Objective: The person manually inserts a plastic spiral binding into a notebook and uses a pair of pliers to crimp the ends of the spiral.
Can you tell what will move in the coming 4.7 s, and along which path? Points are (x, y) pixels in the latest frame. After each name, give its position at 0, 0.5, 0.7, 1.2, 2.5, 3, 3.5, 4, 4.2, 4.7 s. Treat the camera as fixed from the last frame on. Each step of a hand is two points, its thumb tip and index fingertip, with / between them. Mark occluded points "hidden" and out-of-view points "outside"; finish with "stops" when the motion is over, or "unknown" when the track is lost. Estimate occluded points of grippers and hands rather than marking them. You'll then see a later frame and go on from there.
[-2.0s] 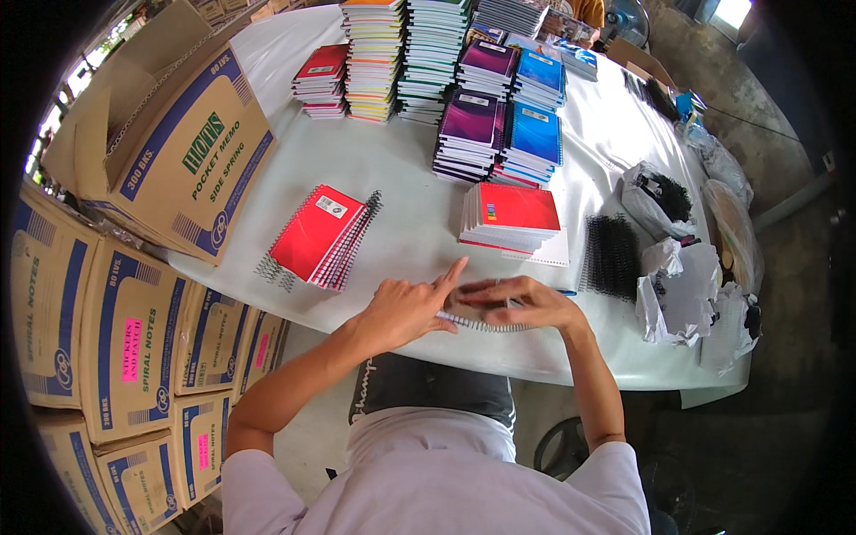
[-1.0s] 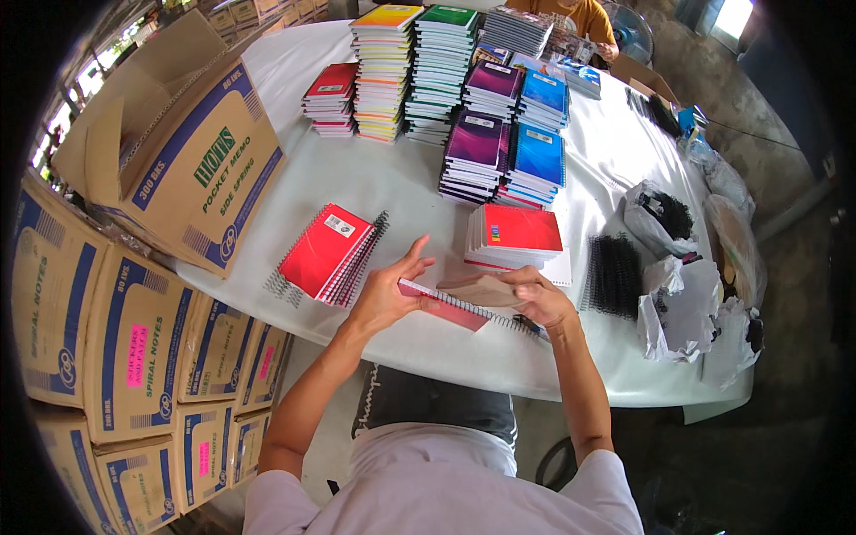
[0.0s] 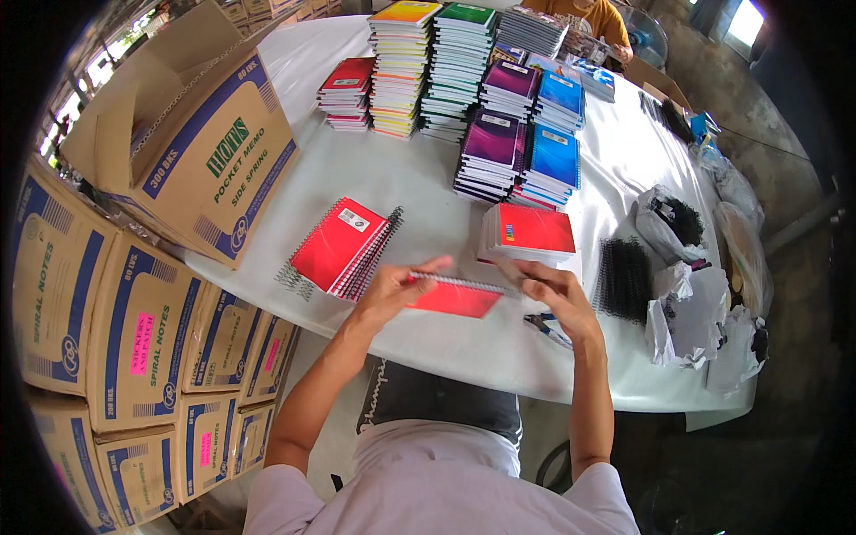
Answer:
red notebook: (455, 297) (453, 276) (458, 277) (454, 277) (334, 243) stops
red notebook: (535, 229) (535, 229) (535, 229) (535, 229) (535, 229) (530, 224) (534, 212) (493, 312) (475, 329) (474, 330)
brown pad: (519, 278) (476, 324) (476, 324) (476, 324) (477, 319) (447, 297) (430, 267) stops
blue-handled pliers: (548, 326) (547, 321) (555, 318) (459, 340) (558, 333) stops
black spiral coil: (457, 282) (456, 279) (463, 279) (459, 279) (361, 251) stops
left hand: (433, 282)/(438, 262) (442, 309)/(438, 262) (449, 309)/(447, 266) (434, 307)/(441, 263) (479, 366)/(502, 333) (445, 337)/(473, 323) (482, 265)/(479, 239) (461, 316)/(480, 275) (450, 335)/(464, 289) (497, 344)/(515, 287)
right hand: (522, 288)/(512, 270) (538, 337)/(543, 301) (543, 333)/(548, 304) (449, 349)/(456, 320) (514, 254)/(497, 232) (514, 257)/(495, 234) (524, 239)/(519, 213) (513, 319)/(524, 293) (492, 335)/(502, 319) (482, 344)/(486, 324)

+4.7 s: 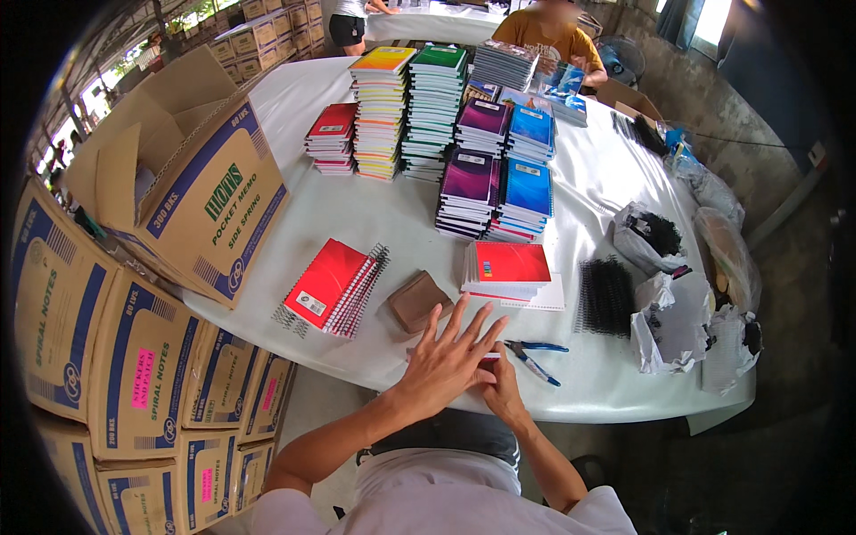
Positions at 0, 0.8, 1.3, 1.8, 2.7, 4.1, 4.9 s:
red notebook: (461, 357) (451, 362) (455, 360) (456, 357) (454, 356) (440, 367) (441, 350)
brown pad: (419, 301) (419, 301) (419, 301) (419, 301) (419, 301) (492, 358) (492, 342)
black spiral coil: hidden hidden (581, 285) (502, 346) (493, 351) (490, 374) (493, 355)
left hand: (484, 369)/(496, 314) (472, 366)/(476, 324) (465, 363)/(471, 321) (469, 362)/(473, 320) (473, 360)/(474, 319) (462, 383)/(475, 320) (447, 355)/(454, 293)
right hand: (472, 370)/(474, 352) (581, 277)/(589, 277) (575, 285)/(570, 276) (508, 353)/(504, 341) (499, 359)/(500, 346) (505, 375)/(482, 356) (519, 357)/(489, 337)

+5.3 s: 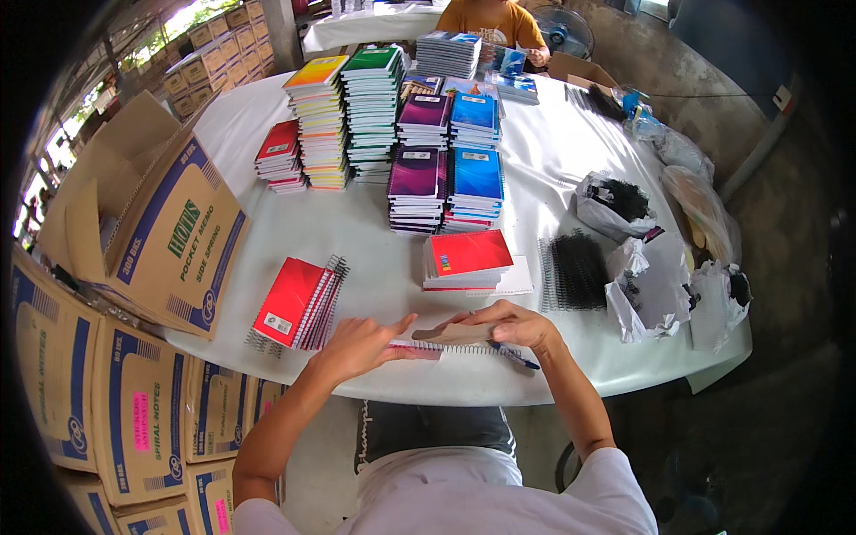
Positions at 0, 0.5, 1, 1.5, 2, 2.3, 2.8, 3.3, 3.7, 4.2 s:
red notebook: (412, 352) (409, 347) (418, 347) (421, 352) (395, 330) (390, 319) (410, 309) (408, 306) (394, 302) (307, 292)
brown pad: (452, 332) (439, 328) (434, 323) (424, 324) (553, 284) (575, 289) stops
blue-handled pliers: (516, 356) (516, 356) (516, 356) (516, 356) (516, 356) (494, 338) (415, 357) (416, 356) (430, 356) (463, 330)
black spiral coil: (461, 348) (454, 345) (434, 340) (431, 345) (392, 309) (397, 324) (414, 308) (415, 306) (408, 302) (321, 304)
left hand: (411, 362)/(409, 318) (406, 350)/(402, 289) (418, 347)/(365, 279) (414, 349)/(361, 287) (380, 322)/(382, 292) (396, 349)/(376, 307) (408, 340)/(394, 300) (403, 338)/(392, 297) (391, 331)/(385, 289) (254, 270)/(264, 236)
right hand: (491, 339)/(452, 328) (462, 341)/(438, 324) (454, 338)/(437, 320) (443, 341)/(422, 326) (547, 313)/(553, 281) (501, 357)/(499, 324) (432, 374)/(421, 345) (430, 370)/(416, 344) (431, 364)/(418, 347) (329, 322)/(318, 290)

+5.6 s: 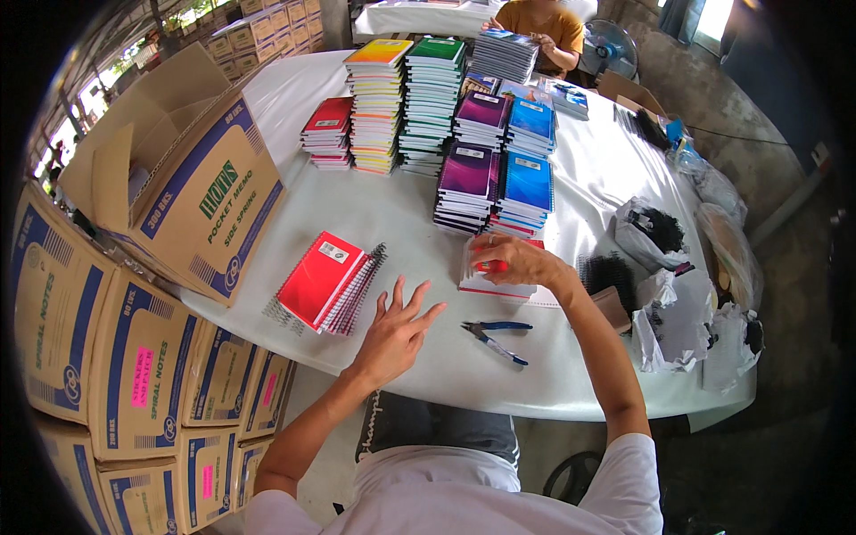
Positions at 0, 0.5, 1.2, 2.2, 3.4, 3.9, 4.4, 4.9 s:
red notebook: (510, 261) (508, 259) (512, 263) (446, 364) (460, 366) (464, 363) (468, 358) (472, 352)
black spiral coil: hidden hidden hidden hidden hidden (583, 275) (593, 262) (498, 339)
left hand: (421, 331)/(443, 306) (441, 328)/(463, 299) (472, 298)/(478, 276) (406, 360)/(418, 324) (458, 371)/(473, 327) (464, 367)/(480, 329) (470, 361)/(476, 324) (470, 354)/(482, 315)
right hand: (488, 280)/(473, 266) (487, 277)/(473, 265) (488, 269)/(481, 248) (460, 371)/(461, 349) (579, 269)/(587, 263) (592, 256)/(589, 263) (618, 245)/(620, 228) (504, 348)/(497, 331)

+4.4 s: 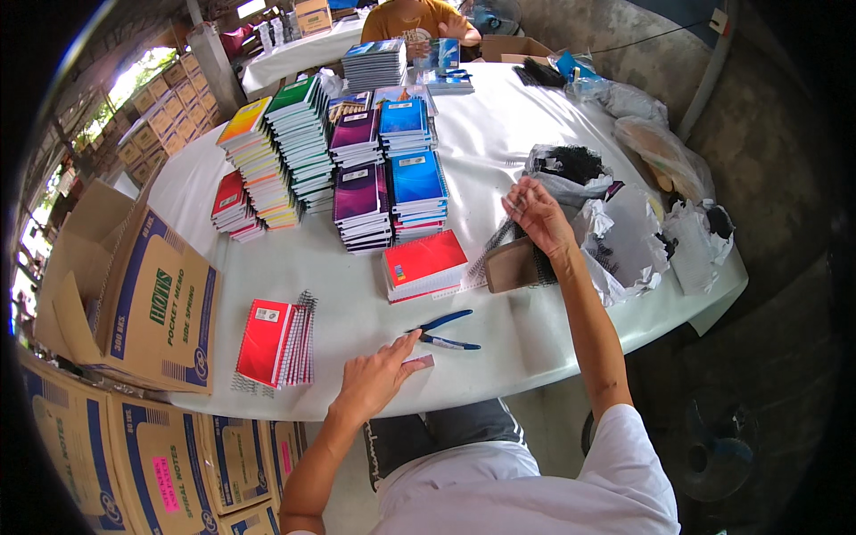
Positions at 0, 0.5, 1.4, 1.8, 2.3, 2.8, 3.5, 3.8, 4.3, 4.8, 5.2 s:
red notebook: (409, 365) (410, 359) (408, 357) (413, 366) (407, 361) (400, 362) (396, 370) (394, 386) (390, 374) (388, 366) (389, 357)
brown pad: (512, 265) (512, 265) (512, 265) (512, 265) (512, 265) (483, 329) (515, 324) (514, 328) (410, 348) (405, 342) (392, 337)
black spiral coil: (508, 225) (438, 336) (438, 344) (436, 348) (436, 350) (444, 349) (448, 366) (443, 380) (456, 368) (420, 356) (426, 349)
left hand: (422, 366)/(415, 329) (418, 359)/(416, 320) (420, 361)/(414, 317) (427, 367)/(428, 326) (428, 362)/(424, 334) (418, 369)/(424, 340) (405, 375)/(410, 338) (403, 392)/(417, 354) (409, 382)/(387, 317) (407, 373)/(378, 304) (394, 370)/(374, 308)
right hand: (525, 199)/(522, 182) (448, 342)/(433, 329) (447, 349)/(437, 338) (444, 352)/(430, 338) (449, 357)/(431, 345) (475, 319)/(467, 304) (537, 335)/(524, 324) (523, 359)/(520, 327) (446, 358)/(416, 349) (439, 353)/(410, 341) (428, 346)/(402, 337)

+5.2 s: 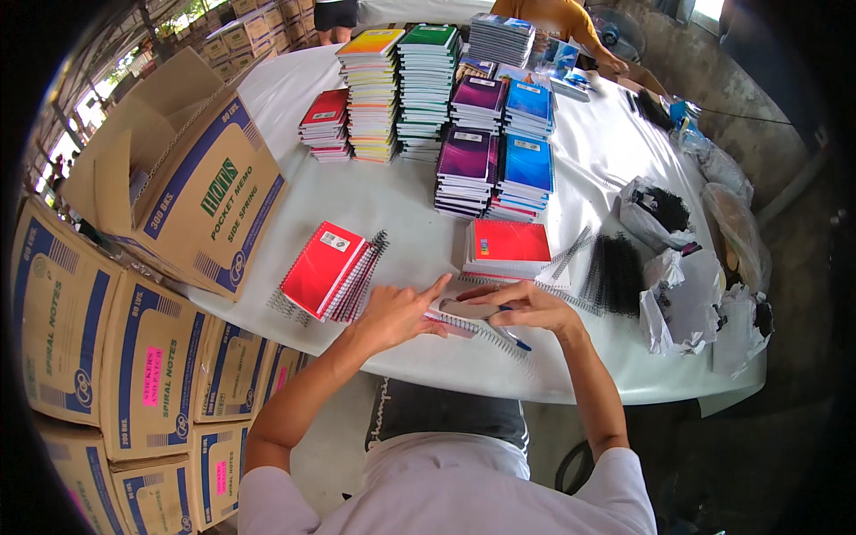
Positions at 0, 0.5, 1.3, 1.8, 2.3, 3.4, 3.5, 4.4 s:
red notebook: (443, 324) (446, 305) (463, 311) (465, 316) (427, 298) (432, 284) (425, 285) (326, 264)
brown pad: (471, 308) (475, 288) (474, 283) (512, 288) (573, 328) stops
blue-handled pliers: (508, 334) (508, 334) (508, 334) (508, 334) (495, 313) (443, 341) (447, 342) (496, 329)
black spiral coil: (481, 329) (476, 312) (479, 306) (477, 310) (433, 294) (438, 287) (437, 289) (352, 274)
left hand: (442, 339)/(445, 271) (449, 313)/(438, 236) (449, 308)/(436, 246) (442, 302)/(446, 272) (427, 320)/(420, 281) (412, 320)/(419, 274) (414, 321)/(417, 275) (479, 349)/(496, 318)
right hand: (493, 328)/(468, 310) (498, 310)/(476, 293) (499, 301)/(479, 284) (532, 320)/(517, 288) (495, 335)/(501, 306) (442, 357)/(433, 334) (449, 347)/(436, 336) (494, 267)/(474, 251)

